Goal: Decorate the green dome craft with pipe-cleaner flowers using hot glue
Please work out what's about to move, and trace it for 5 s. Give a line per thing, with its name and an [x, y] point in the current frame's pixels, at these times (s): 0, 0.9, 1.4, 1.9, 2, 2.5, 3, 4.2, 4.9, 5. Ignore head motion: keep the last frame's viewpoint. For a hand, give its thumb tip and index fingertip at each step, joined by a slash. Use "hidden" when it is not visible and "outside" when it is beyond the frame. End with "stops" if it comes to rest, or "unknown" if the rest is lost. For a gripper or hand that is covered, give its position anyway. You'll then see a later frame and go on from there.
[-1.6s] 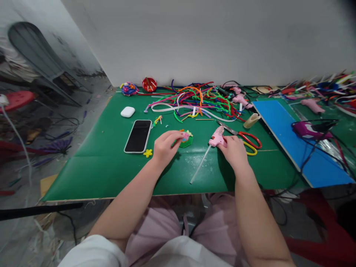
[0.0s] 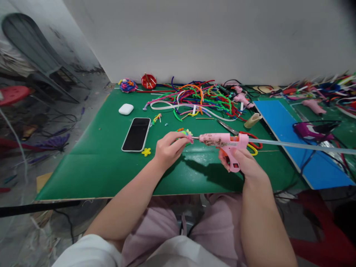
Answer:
pink hot glue gun: [229, 144] [227, 145] [227, 145] [227, 144] [229, 141] [217, 142] [215, 143] [219, 145] stops
left hand: [186, 143]/[191, 142] [186, 143]/[191, 142] [186, 143]/[191, 142] [186, 143]/[191, 142] [185, 143]/[191, 142] [183, 138]/[185, 138] [187, 136]/[182, 135] [174, 137]/[177, 122] [180, 137]/[180, 123] [181, 138]/[180, 124]
right hand: [229, 149]/[221, 155] [228, 151]/[221, 159] [228, 150]/[222, 159] [227, 150]/[221, 157] [229, 147]/[221, 153] [217, 150]/[221, 144] [207, 141]/[207, 135] [188, 139]/[188, 143] stops

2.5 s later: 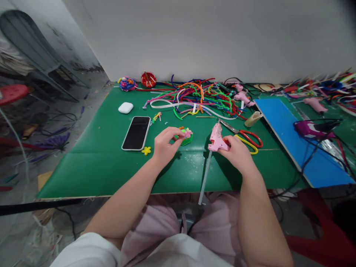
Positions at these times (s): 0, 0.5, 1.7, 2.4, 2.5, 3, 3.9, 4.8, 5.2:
pink pipe-cleaner flower: [187, 134] [184, 135] [185, 140] [185, 140] [185, 140] [185, 140] [185, 140] [186, 140] [192, 142]
left hand: [183, 137]/[185, 136] [187, 135]/[182, 134] [174, 136]/[177, 120] [180, 136]/[180, 122] [181, 137]/[180, 122] [179, 138]/[180, 123] [178, 139]/[181, 124] [172, 142]/[178, 123] [172, 141]/[179, 126]
right hand: [217, 148]/[221, 143] [207, 140]/[207, 134] [188, 138]/[188, 141] [189, 139]/[190, 142] [188, 139]/[190, 142] [185, 140]/[188, 140] [185, 140]/[187, 140] [188, 142]/[188, 143] [201, 145]/[194, 143]

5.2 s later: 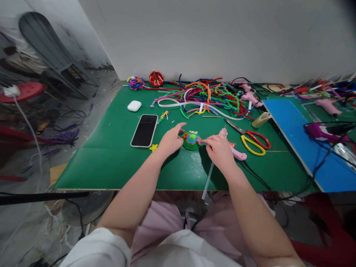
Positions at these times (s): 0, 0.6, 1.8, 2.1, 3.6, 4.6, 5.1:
yellow pipe-cleaner flower: [154, 147] [154, 147] [179, 147] [188, 149] [189, 148] [189, 149] [188, 151]
left hand: [179, 139]/[187, 124] [190, 147]/[192, 127] [178, 148]/[177, 146] [187, 150]/[187, 148] [187, 152]/[187, 150] [191, 154]/[189, 148] [189, 154]/[187, 152]
right hand: [208, 144]/[200, 142] [204, 145]/[197, 142] [200, 144]/[194, 139] [191, 150]/[187, 148] [192, 151]/[187, 150] [192, 150]/[189, 150] [191, 153]/[186, 152]

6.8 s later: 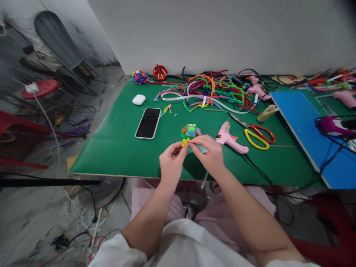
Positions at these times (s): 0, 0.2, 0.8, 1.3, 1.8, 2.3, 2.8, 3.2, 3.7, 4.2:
pink hot glue gun: [226, 137] [226, 137] [226, 137] [226, 137] [226, 137] [225, 135] [232, 132] [228, 148] [220, 150] [219, 151]
yellow pipe-cleaner flower: [185, 142] [185, 143] [186, 143] [186, 143] [185, 141] [183, 142] [183, 141] [180, 138] stops
left hand: [188, 147]/[185, 143] [188, 147]/[186, 144] [186, 147]/[185, 144] [187, 148]/[187, 144] [188, 145]/[186, 143] [185, 145]/[184, 144] [183, 145]/[182, 144] [180, 142]/[178, 141] stops
right hand: [192, 143]/[189, 145] [192, 144]/[188, 145] [192, 145]/[188, 145] [192, 144]/[188, 145] [193, 144]/[188, 144] [220, 142]/[222, 134] [231, 141]/[230, 133] [220, 161]/[210, 155] [212, 160]/[207, 157] [209, 161]/[206, 159]

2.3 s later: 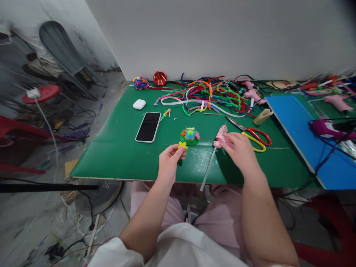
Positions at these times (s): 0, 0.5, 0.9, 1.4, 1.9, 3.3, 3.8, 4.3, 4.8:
pink hot glue gun: [222, 138] [229, 134] [225, 150] [217, 152] stops
right hand: [218, 144]/[219, 137] [228, 144]/[227, 136] [217, 163]/[208, 157] [210, 162]/[205, 160] [208, 163]/[205, 162] [205, 163]/[199, 152] [205, 163]/[199, 154] unknown

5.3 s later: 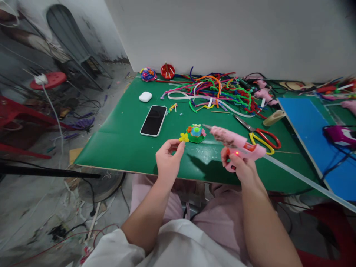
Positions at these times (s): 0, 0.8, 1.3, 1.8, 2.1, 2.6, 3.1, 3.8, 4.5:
pink hot glue gun: [239, 145] [230, 136] [227, 131] stops
yellow pipe-cleaner flower: [184, 137] [191, 141] [198, 140] [195, 137] stops
left hand: [184, 143]/[182, 142] [184, 147]/[189, 143] [191, 146]/[197, 144] [189, 116]/[196, 116] [191, 119]/[198, 119] [194, 133]/[200, 120] [195, 139]/[201, 121] stops
right hand: [226, 153]/[223, 157] [231, 140]/[233, 134] [199, 142]/[200, 145] [200, 138]/[199, 142] [198, 139]/[197, 143] [198, 139]/[198, 143] [198, 138]/[198, 142] [197, 139]/[199, 143] [218, 134]/[218, 139]

